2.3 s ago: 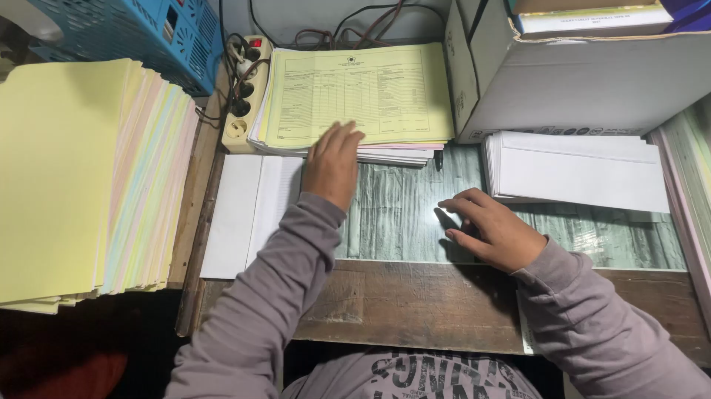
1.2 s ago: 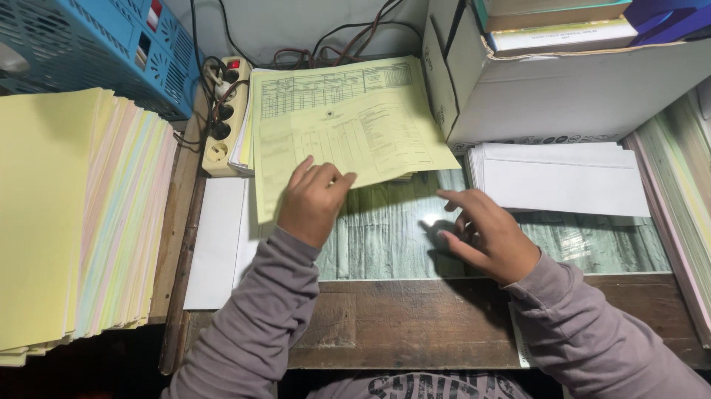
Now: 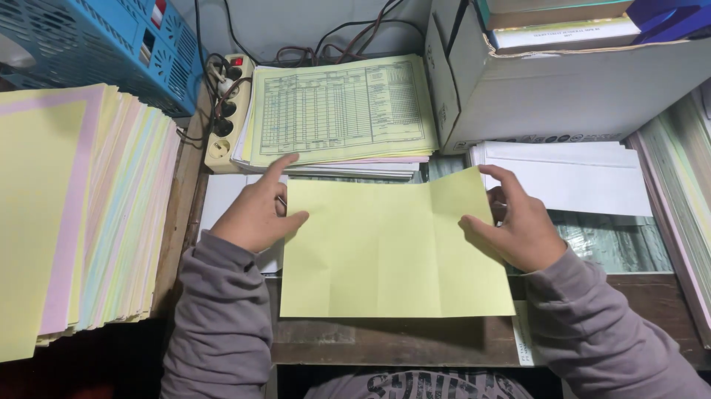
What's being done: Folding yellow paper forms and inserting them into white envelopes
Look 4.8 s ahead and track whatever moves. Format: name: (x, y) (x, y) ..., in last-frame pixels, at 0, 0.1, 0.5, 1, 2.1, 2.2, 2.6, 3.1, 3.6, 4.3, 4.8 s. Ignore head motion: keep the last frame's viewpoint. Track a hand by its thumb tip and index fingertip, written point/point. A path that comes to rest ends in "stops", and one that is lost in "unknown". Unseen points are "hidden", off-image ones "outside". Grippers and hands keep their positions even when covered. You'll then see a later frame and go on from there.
yellow printed paper form: (391, 248) (389, 255) (394, 251) (377, 253) (367, 262) (364, 263) (370, 262) (385, 232) (392, 268) (400, 254) (392, 252)
left hand: (303, 219)/(293, 158) (310, 228)/(301, 170) (379, 282)/(380, 220) (377, 246)/(379, 189) (402, 308)/(397, 209) (400, 309)/(395, 208) (404, 308)/(397, 209) (395, 238)/(357, 151) (321, 189)/(328, 175) (408, 285)/(412, 242) (375, 233)/(384, 189)
right hand: (470, 220)/(483, 168) (467, 224)/(478, 172) (465, 219)/(478, 185) (410, 271)/(400, 227) (419, 361)/(421, 278) (414, 320)/(426, 247) (405, 250)/(417, 198) (432, 235)/(430, 204) (433, 261)/(437, 256) (437, 248)/(425, 199) (413, 269)/(405, 227)

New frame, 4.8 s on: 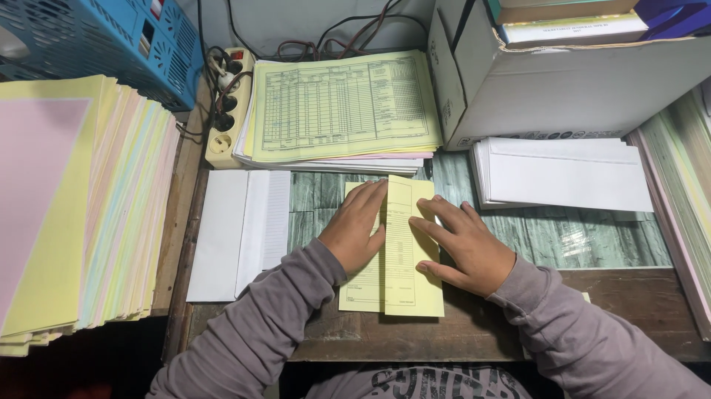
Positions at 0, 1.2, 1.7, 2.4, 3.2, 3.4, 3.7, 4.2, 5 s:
yellow printed paper form: (398, 246) (397, 240) (422, 242) (399, 249) (422, 248) (416, 247) stops
left hand: (379, 227)/(388, 183) (402, 301)/(402, 186) (343, 180)/(353, 195) (369, 215)/(355, 213) (408, 267)/(409, 207) (411, 248)/(404, 201) (412, 269)/(404, 201) (406, 309)/(400, 199) (407, 299)/(417, 208)
right hand: (418, 263)/(409, 221) (425, 246)/(440, 188) (435, 244)/(445, 233) (425, 251)/(424, 225) (425, 276)/(413, 224) (427, 273)/(413, 225) (430, 252)/(422, 212) (410, 278)/(395, 244) (460, 255)/(446, 249)

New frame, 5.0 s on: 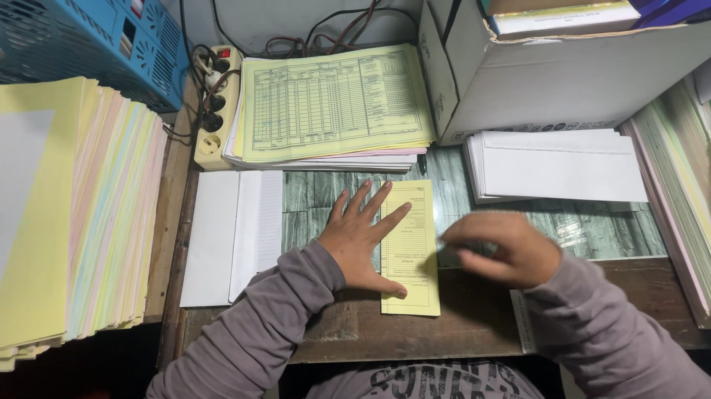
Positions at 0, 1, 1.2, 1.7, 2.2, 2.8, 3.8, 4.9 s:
yellow printed paper form: (409, 247) (408, 246) (407, 247) (407, 302) stops
white envelope: (561, 166) (558, 159) (556, 147) (418, 251) (391, 313) (407, 231) (411, 245) (436, 227)
left hand: (403, 297)/(411, 205) (402, 286)/(407, 203) (405, 288)/(406, 205) (403, 229)/(421, 201) (391, 288)/(408, 284) (304, 199)/(383, 180) (385, 229)/(386, 185) (404, 246)/(389, 152)
right hand: (455, 252)/(441, 246) (560, 196)/(548, 173) (584, 167)/(571, 156) (455, 265)/(443, 258) (436, 269)/(411, 232) (447, 233)/(424, 210) (425, 242)/(425, 217) (438, 217)/(436, 197)

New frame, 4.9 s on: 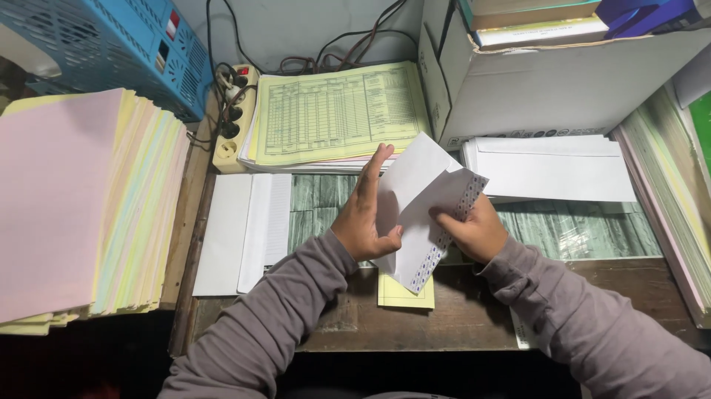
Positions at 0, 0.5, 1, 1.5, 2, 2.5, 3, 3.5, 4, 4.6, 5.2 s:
yellow printed paper form: (404, 295) (404, 295) (404, 295) (404, 295) (404, 295) (404, 295) (404, 295) (404, 295) (404, 295) (404, 295) (402, 262)
white envelope: (424, 213) (420, 207) (417, 207) (419, 207) (417, 212) (401, 213) (404, 218) (400, 217) (401, 220) (353, 191) (350, 181)
left hand: (398, 234)/(383, 147) (402, 234)/(389, 149) (400, 235)/(389, 153) (401, 234)/(390, 154) (399, 233)/(381, 153) (388, 221)/(340, 150) (388, 229)/(344, 156) (386, 229)/(344, 154) (392, 236)/(350, 154) (355, 201)/(300, 134) (353, 190)/(298, 138)
right hand: (432, 211)/(430, 193) (437, 214)/(437, 202) (438, 212)/(436, 208) (434, 205)/(436, 210) (433, 202)/(431, 201) (440, 223)/(435, 228) (441, 226)/(440, 231) (427, 232)/(428, 241) (425, 242)/(428, 250) (423, 194)/(426, 183) (427, 243)/(404, 235)

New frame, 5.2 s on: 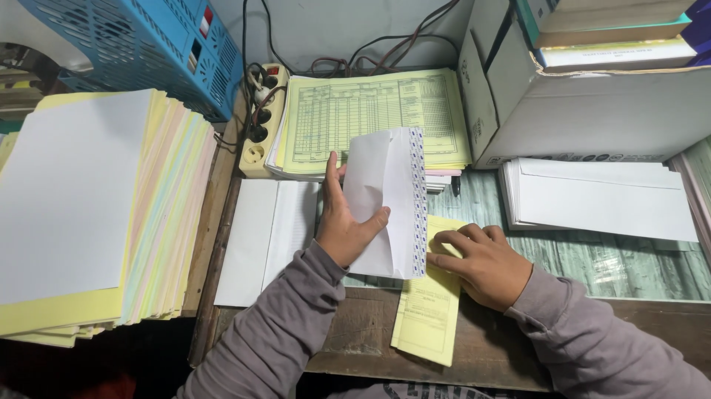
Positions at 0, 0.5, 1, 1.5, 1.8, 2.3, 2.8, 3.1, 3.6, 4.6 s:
yellow printed paper form: (433, 290) (452, 326) (457, 188) (461, 232) (457, 240) (475, 199) (483, 202) (469, 213) (466, 217) (459, 229)
white envelope: (384, 203) (385, 201) (372, 190) (387, 205) (389, 206) (397, 208) (400, 205) (401, 206) (402, 207) (408, 217)
left hand: (387, 214)/(332, 154) (389, 213)/(334, 154) (376, 204)/(313, 150) (393, 222)/(336, 152) (394, 220)/(335, 154) (404, 224)/(343, 156) (409, 223)/(344, 159) (415, 226)/(350, 159) (415, 229)/(353, 158) (396, 204)/(370, 163)
right hand: (458, 269)/(434, 260) (472, 301)/(458, 277) (497, 213)/(500, 190) (488, 228)/(494, 172) (484, 239)/(493, 170) (519, 191)/(545, 159) (510, 199)/(555, 159) (484, 214)/(559, 159) (471, 237)/(484, 181) (463, 245)/(466, 183)

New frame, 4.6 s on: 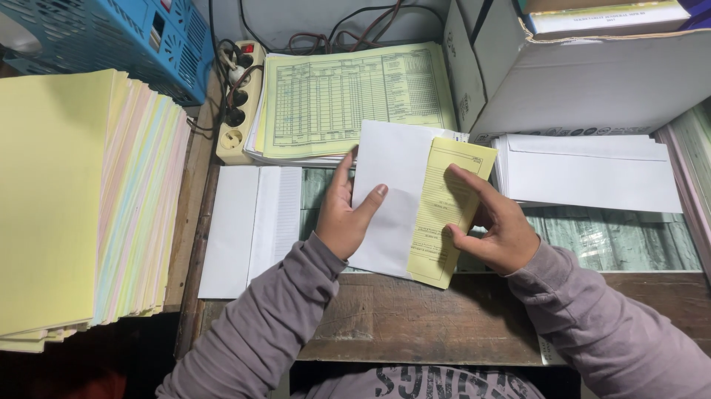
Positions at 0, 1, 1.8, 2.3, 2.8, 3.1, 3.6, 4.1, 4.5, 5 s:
white envelope: (394, 199) (403, 207) (408, 207) (412, 210) (410, 210) (406, 223) (391, 222) (245, 229) (244, 232) (237, 235)
left hand: (381, 186)/(353, 145) (388, 200)/(380, 156) (394, 199)/(383, 164) (408, 205)/(396, 170) (407, 203)/(391, 180) (413, 212)/(382, 164) (409, 256)/(384, 174) (287, 228)/(242, 204) (280, 223)/(232, 199) (376, 207)/(391, 191)
right hand: (451, 227)/(453, 162) (456, 218)/(495, 136) (451, 221)/(454, 181) (439, 222)/(438, 204) (477, 194)/(467, 197) (457, 212)/(422, 213) (444, 255)/(411, 209) (440, 252)/(419, 195) (438, 251)/(415, 201) (428, 260)/(407, 237)

